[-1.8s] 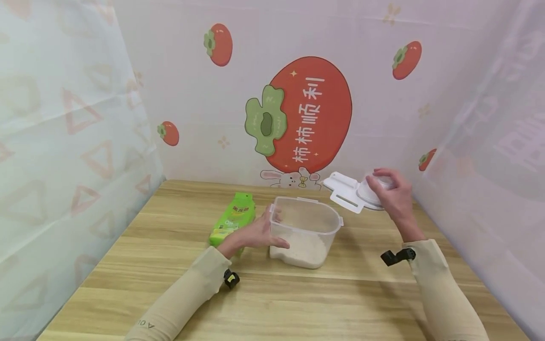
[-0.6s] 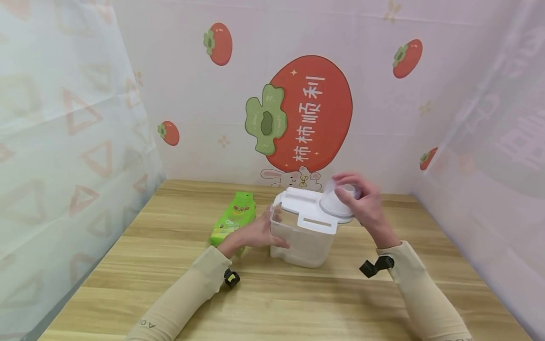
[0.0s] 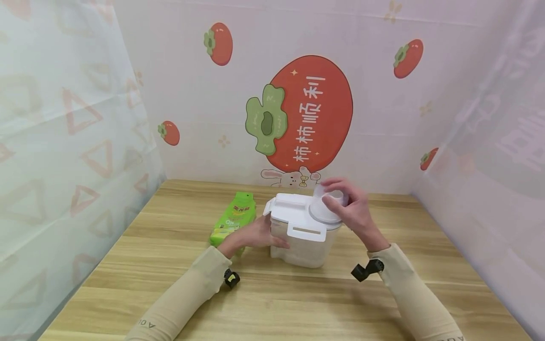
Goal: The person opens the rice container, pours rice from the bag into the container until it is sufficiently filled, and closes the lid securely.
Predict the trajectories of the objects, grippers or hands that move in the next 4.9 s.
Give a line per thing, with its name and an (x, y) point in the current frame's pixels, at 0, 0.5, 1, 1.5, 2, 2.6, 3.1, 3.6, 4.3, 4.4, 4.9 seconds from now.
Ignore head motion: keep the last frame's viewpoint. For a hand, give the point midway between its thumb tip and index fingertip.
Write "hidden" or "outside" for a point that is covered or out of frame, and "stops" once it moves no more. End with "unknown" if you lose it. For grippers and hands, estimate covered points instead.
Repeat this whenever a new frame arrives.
left hand: (290, 229) (291, 229) (291, 230) (280, 225) (277, 213) (286, 209) (290, 213) stops
right hand: (326, 196) (325, 199) (324, 201) (326, 200) (333, 203) (329, 222) (318, 225) stops

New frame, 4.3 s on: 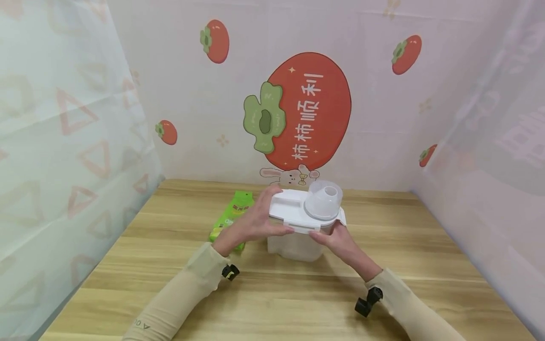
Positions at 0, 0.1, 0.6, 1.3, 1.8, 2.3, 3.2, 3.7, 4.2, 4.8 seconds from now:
white lid with measuring cup: (304, 207) (304, 207) (304, 207) (305, 208) (304, 208) (305, 208) (309, 201) (305, 197) stops
left hand: (289, 212) (289, 212) (288, 212) (287, 211) (287, 211) (286, 212) (290, 209) (285, 203) (294, 214) (302, 216)
right hand: (315, 223) (314, 223) (314, 222) (314, 222) (328, 221) (334, 206) (335, 209) (324, 215) stops

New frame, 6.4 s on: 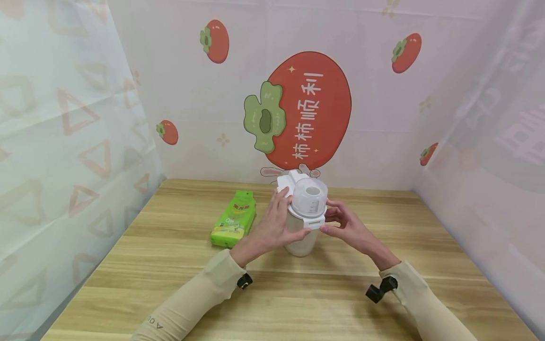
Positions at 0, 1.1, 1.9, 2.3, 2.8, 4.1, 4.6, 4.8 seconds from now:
left hand: (301, 216) (302, 215) (299, 216) (295, 213) (290, 212) (280, 202) stops
right hand: (323, 217) (323, 218) (320, 226) (316, 228) (320, 222) (323, 211) stops

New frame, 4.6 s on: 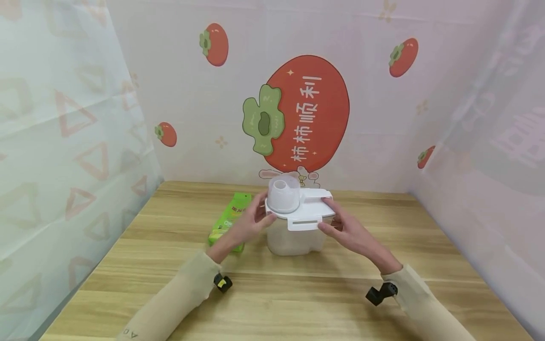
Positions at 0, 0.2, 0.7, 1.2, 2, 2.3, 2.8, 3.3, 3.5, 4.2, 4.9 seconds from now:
left hand: (275, 203) (278, 206) (281, 209) (282, 210) (282, 209) (282, 209) (282, 208) (283, 208) (283, 208) (280, 209) (278, 214)
right hand: (321, 214) (320, 215) (319, 216) (318, 217) (317, 217) (317, 217) (316, 217) (317, 217) (317, 217) (322, 221) (337, 204)

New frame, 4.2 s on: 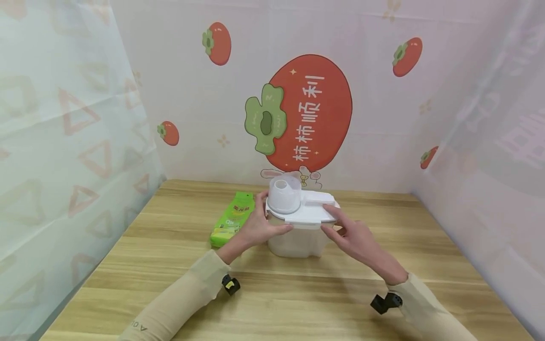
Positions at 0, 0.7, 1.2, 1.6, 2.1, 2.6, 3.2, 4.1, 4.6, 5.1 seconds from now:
left hand: (282, 209) (280, 214) (279, 213) (276, 207) (274, 200) (274, 200) (283, 209) (303, 223) stops
right hand: (324, 221) (339, 204) (334, 206) (333, 207) (330, 212) (324, 218) (322, 220) stops

